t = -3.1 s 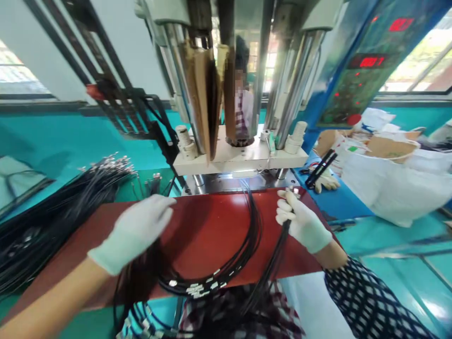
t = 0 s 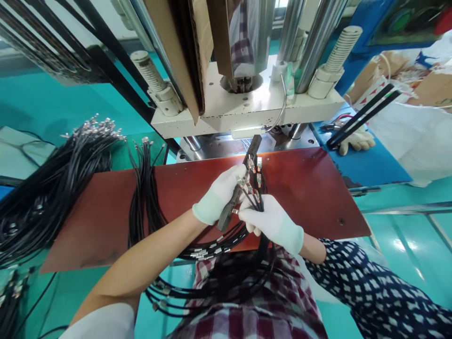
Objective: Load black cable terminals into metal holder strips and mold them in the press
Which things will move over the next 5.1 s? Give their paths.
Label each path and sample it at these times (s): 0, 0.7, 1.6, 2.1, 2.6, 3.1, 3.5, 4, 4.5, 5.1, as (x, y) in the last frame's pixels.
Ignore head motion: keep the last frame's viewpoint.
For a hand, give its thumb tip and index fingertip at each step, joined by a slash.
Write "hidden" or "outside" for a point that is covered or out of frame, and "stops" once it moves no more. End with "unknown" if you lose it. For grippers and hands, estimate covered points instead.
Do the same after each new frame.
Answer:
metal holder strip: (239, 184) (236, 180) (231, 181) (235, 183) (236, 185) (241, 177) (230, 177) (227, 178) (230, 180) (232, 184)
left hand: (245, 166)/(244, 184) (244, 167)/(239, 182) (236, 164)/(238, 185) (243, 172)/(239, 187) (241, 172)/(242, 191) (244, 177)/(239, 188) (235, 166)/(234, 183) (233, 164)/(233, 182) (236, 168)/(235, 186) (239, 171)/(238, 188)
right hand: (242, 216)/(246, 220) (253, 184)/(249, 190) (237, 200)/(248, 212) (242, 199)/(246, 205) (246, 195)/(245, 207) (240, 202)/(250, 212) (269, 169)/(260, 172) (272, 173)/(254, 177) (266, 185)/(266, 176) (259, 179)/(253, 197)

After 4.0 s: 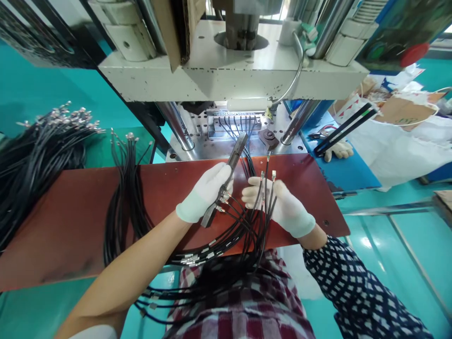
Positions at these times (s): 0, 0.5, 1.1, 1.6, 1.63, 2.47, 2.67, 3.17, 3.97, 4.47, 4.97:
black cable bundle with bare metal terminals: (256, 247) (256, 249) (254, 249) (253, 250) (253, 250) (253, 252) (256, 250) (254, 259) (261, 260) (258, 256) (261, 255)
metal holder strip: (225, 180) (227, 182) (229, 186) (230, 185) (230, 185) (227, 184) (233, 186) (227, 182) (232, 200) stops
left hand: (231, 166)/(230, 184) (235, 170)/(231, 188) (236, 173)/(234, 190) (238, 174)/(234, 190) (239, 175)/(234, 190) (233, 170)/(233, 186) (240, 177)/(235, 192) (237, 171)/(232, 185) (242, 189)/(242, 203) (243, 190)/(233, 202) (238, 190)/(239, 202)
right hand: (269, 176)/(250, 180) (263, 187)/(261, 179) (257, 182)/(250, 199) (238, 197)/(246, 201) (238, 197)/(247, 201) (258, 222)/(260, 220) (258, 195)/(250, 198) (281, 209)/(269, 216) (242, 199)/(254, 215) (247, 195)/(245, 197) (249, 193)/(252, 205)

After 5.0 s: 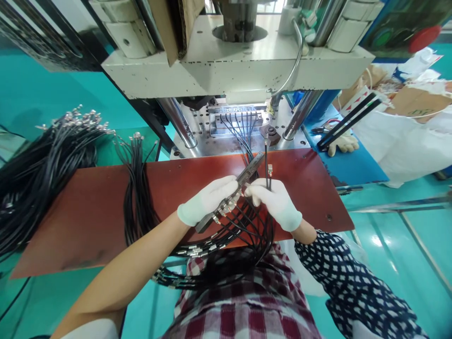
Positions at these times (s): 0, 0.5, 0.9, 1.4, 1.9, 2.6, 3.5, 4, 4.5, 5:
black cable bundle with bare metal terminals: (261, 247) (259, 245) (264, 243) (260, 242) (260, 242) (260, 245) (258, 241) stops
left hand: (238, 184)/(240, 196) (241, 186)/(233, 196) (232, 178)/(233, 187) (233, 181)/(234, 191) (238, 183)/(231, 194) (238, 187)/(232, 199) stops
right hand: (250, 187)/(252, 199) (249, 181)/(250, 189) (298, 135)/(284, 145) (245, 179)/(253, 192) (248, 176)/(246, 181) (256, 179)/(255, 189) (255, 180)/(256, 191) (255, 182)/(258, 192) (256, 182)/(259, 194) (260, 182)/(260, 190)

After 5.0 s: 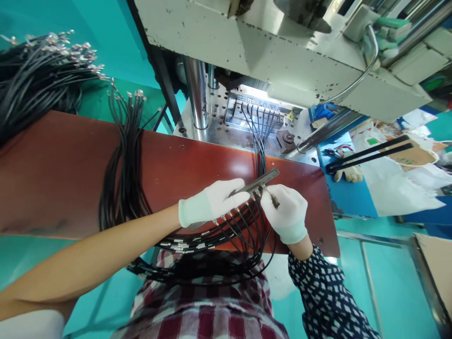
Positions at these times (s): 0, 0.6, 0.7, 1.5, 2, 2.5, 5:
black cable bundle with bare metal terminals: (253, 252) (248, 253) (248, 253) (241, 262) (233, 267) (229, 269) (263, 226)
metal holder strip: (234, 198) (236, 198) (235, 198) (237, 196) (237, 196) (237, 196) (260, 184)
black cable bundle with white labels: (227, 233) (227, 233) (227, 233) (227, 233) (227, 233) (227, 233) (260, 203)
left hand: (249, 195)/(235, 201) (248, 191)/(233, 200) (247, 191)/(233, 200) (246, 189)/(235, 199) (245, 187)/(232, 198) (245, 188)/(233, 198) (276, 142)/(277, 151)
right hand: (269, 190)/(266, 198) (257, 195)/(257, 200) (257, 196)/(257, 201) (241, 207)/(243, 209) (235, 210)/(236, 216) (227, 217)/(230, 216) unknown

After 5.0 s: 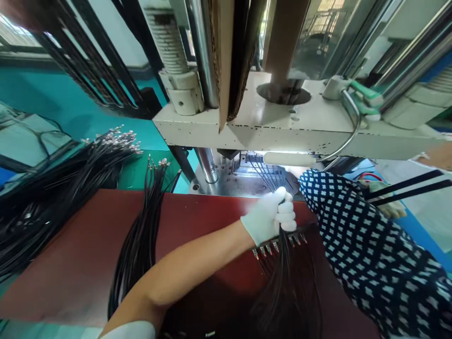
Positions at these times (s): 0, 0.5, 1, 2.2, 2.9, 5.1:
black cable bundle with white labels: (281, 259) (271, 275) (256, 302) hidden outside hidden

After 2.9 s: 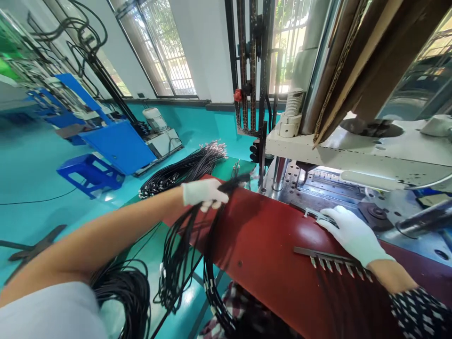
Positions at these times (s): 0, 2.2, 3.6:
black cable bundle with white labels: (182, 240) hidden (226, 209)
left hand: (229, 198)/(219, 199) (299, 211)/(298, 205) (301, 211)/(299, 209)

